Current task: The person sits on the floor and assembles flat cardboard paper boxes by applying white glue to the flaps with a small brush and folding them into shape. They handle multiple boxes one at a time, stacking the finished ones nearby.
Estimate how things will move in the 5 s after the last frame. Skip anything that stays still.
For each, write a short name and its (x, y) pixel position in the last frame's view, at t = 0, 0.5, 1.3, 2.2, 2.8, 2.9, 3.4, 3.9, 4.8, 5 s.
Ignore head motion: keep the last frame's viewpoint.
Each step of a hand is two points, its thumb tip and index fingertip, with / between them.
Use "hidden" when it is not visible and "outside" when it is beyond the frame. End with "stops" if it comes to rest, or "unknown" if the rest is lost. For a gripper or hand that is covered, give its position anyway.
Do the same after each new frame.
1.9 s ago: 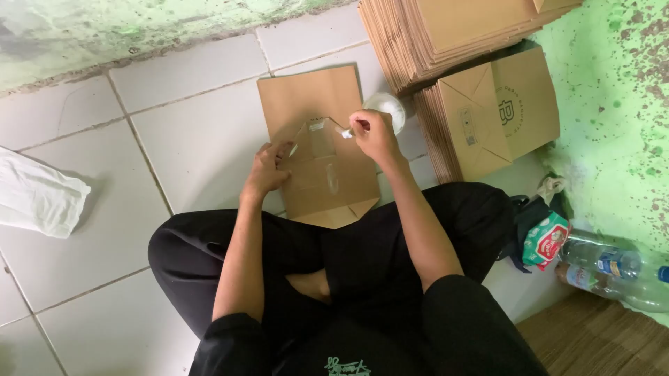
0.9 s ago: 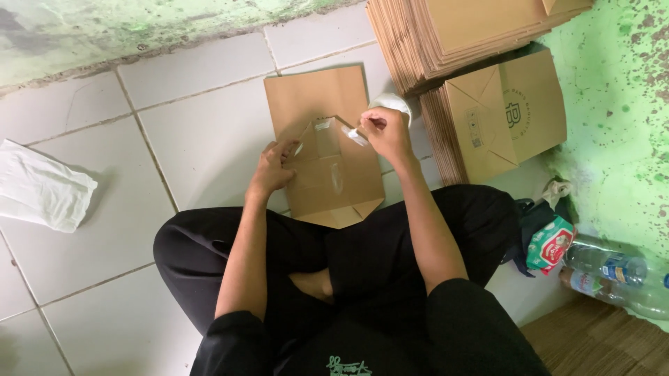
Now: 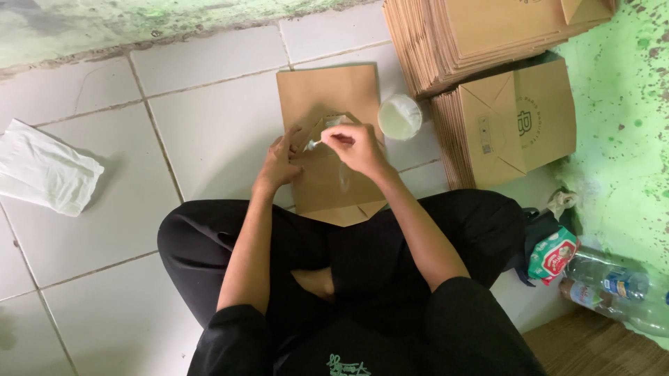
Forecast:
brown paper bag: (331, 142) (333, 143) (330, 142) (304, 109) stops
small glue brush: (321, 141) (336, 124) (374, 102) (366, 161) (361, 167) (365, 161) (365, 163) (359, 167) (375, 145) (373, 142)
left hand: (299, 170)/(298, 128) (299, 171)/(299, 129) (305, 170)/(296, 124) (348, 190)/(340, 164) (339, 202)/(336, 161) (338, 201)/(337, 161) (337, 198)/(336, 160) (336, 194)/(337, 159) (337, 188)/(336, 158) (324, 179)/(326, 148)
right hand: (326, 139)/(322, 135) (338, 123)/(334, 120) (385, 97)/(388, 94) (365, 154)/(361, 153) (356, 161)/(359, 167) (362, 158)/(363, 162) (363, 161)/(364, 164) (357, 164)/(356, 167) (380, 139)/(376, 139) (384, 134)/(384, 131)

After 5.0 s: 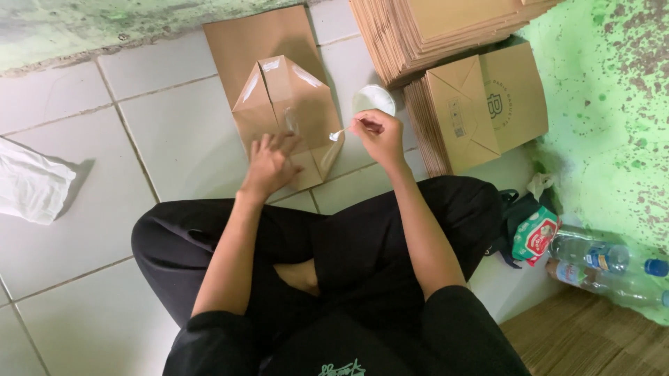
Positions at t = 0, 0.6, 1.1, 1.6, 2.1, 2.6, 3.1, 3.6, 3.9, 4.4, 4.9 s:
small glue brush: (345, 129) (281, 161) (269, 156) (281, 162) (281, 162) (281, 162) (306, 164) (308, 163) (280, 155) (296, 170) (323, 136)
left hand: (301, 171)/(301, 140) (263, 167)/(259, 145) (249, 159)/(261, 146) (247, 162)/(260, 146) (247, 166)/(258, 148) (248, 166)/(260, 148) (248, 164)/(259, 148) (250, 163)/(260, 146) (254, 162)/(262, 145) (252, 163)/(260, 147) (255, 158)/(257, 145)
right hand: (354, 121)/(355, 117) (281, 148)/(282, 144) (270, 146)/(268, 140) (283, 149)/(284, 144) (277, 150)/(284, 148) (280, 148)/(290, 146) (301, 154)/(311, 151) (304, 152)/(313, 149) (283, 145)/(289, 140) (293, 161)/(296, 156) (326, 122)/(329, 119)

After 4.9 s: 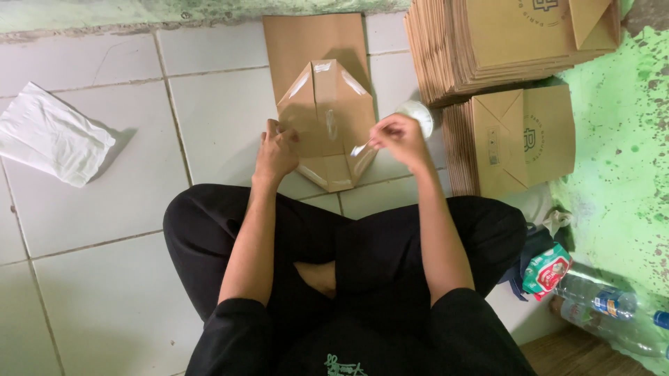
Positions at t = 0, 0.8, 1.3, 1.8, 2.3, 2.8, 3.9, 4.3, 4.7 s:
small glue brush: (367, 144) (420, 127) (423, 128) (403, 136) (347, 174) (346, 174) (374, 150) (417, 126) (416, 127)
left hand: (290, 155)/(294, 143) (302, 160)/(294, 143) (301, 160)/(296, 142) (332, 194)/(323, 151) (322, 194)/(322, 150) stops
right hand: (373, 131)/(375, 129) (421, 122)/(424, 118) (425, 123)/(428, 120) (419, 125)/(422, 117) (351, 165)/(349, 159) (345, 167)/(345, 164) (379, 142)/(377, 141) (424, 119)/(425, 118) (422, 121)/(424, 118)

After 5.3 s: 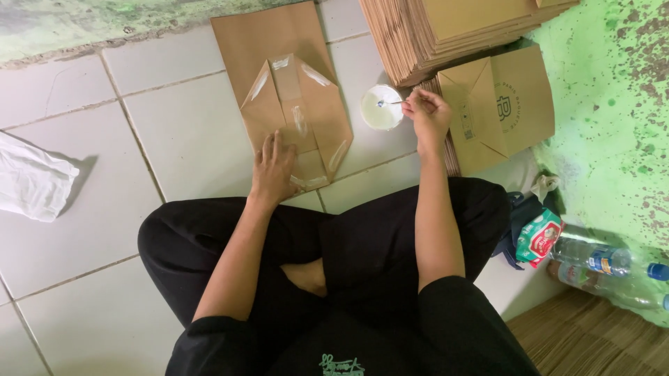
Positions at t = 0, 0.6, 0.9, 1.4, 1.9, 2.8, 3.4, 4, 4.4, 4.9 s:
brown paper bag: (283, 96) (284, 97) (284, 97) (284, 97) (284, 99) (287, 97) (293, 103) (295, 109) stops
small glue brush: (394, 103) (340, 158) (332, 170) (330, 171) (330, 171) (393, 112) (398, 108) stops
left hand: (298, 192)/(293, 150) (300, 191)/(294, 150) (299, 191)/(294, 150) (299, 192)/(293, 149) (299, 191)/(294, 150) (262, 138)/(241, 97) (279, 145)/(285, 131) (292, 142)/(274, 127) (285, 141)/(274, 124) (261, 131)/(266, 126)
right hand: (412, 92)/(415, 92) (342, 151)/(340, 146) (333, 162)/(329, 159) (331, 162)/(328, 160) (329, 164)/(327, 161) (392, 97)/(396, 88) (315, 127)/(308, 120) (312, 142)/(295, 133) (294, 139)/(276, 119) (332, 124)/(329, 104)

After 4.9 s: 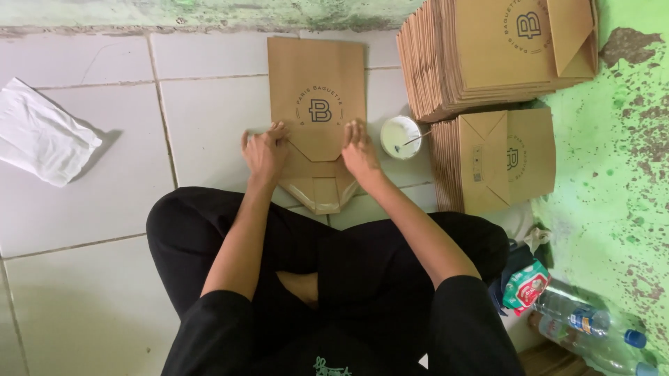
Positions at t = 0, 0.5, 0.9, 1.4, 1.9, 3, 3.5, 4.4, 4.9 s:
small glue brush: (413, 140) (413, 140) (413, 140) (413, 140) (410, 144) (406, 136) (424, 130) (422, 132) (337, 160)
left hand: (281, 137)/(286, 132) (295, 143)/(289, 129) (306, 161)/(303, 146) (307, 160)/(308, 153) (309, 164)/(311, 159) (308, 160)/(311, 162) (308, 166)/(311, 160) stops
right hand: (349, 143)/(349, 124) (351, 139)/(347, 123) (335, 155)/(326, 140) (342, 160)/(334, 167) (409, 133)/(410, 138) (414, 126)/(420, 122) (434, 123)/(439, 120) (424, 132)/(427, 122) (341, 158)/(345, 150)

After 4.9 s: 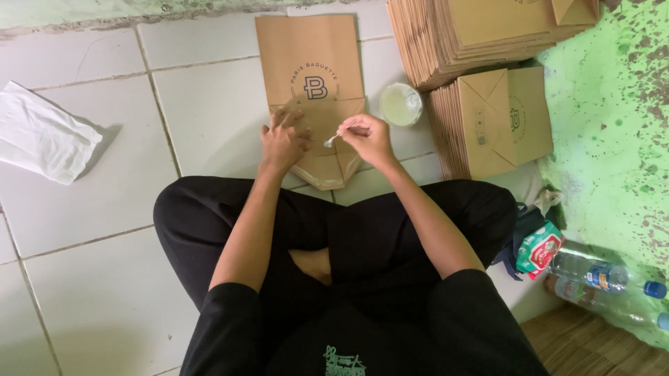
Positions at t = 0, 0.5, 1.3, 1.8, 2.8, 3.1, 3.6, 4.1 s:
brown paper bag: (313, 100) (314, 100) (313, 88) stops
small glue brush: (337, 136) (337, 138) (397, 94) stops
left hand: (305, 147)/(309, 138) (306, 150)/(310, 136) (307, 160)/(305, 127) (301, 157)/(310, 139) (286, 164)/(294, 132) (279, 164)/(287, 123) (275, 168)/(291, 126) (273, 167)/(301, 124)
right hand: (340, 132)/(343, 124) (338, 134)/(342, 125) (370, 115)/(372, 97) (317, 153)/(323, 147) (296, 154)/(289, 136) (286, 157)/(288, 121) (304, 120)/(297, 126) (311, 147)/(302, 140)

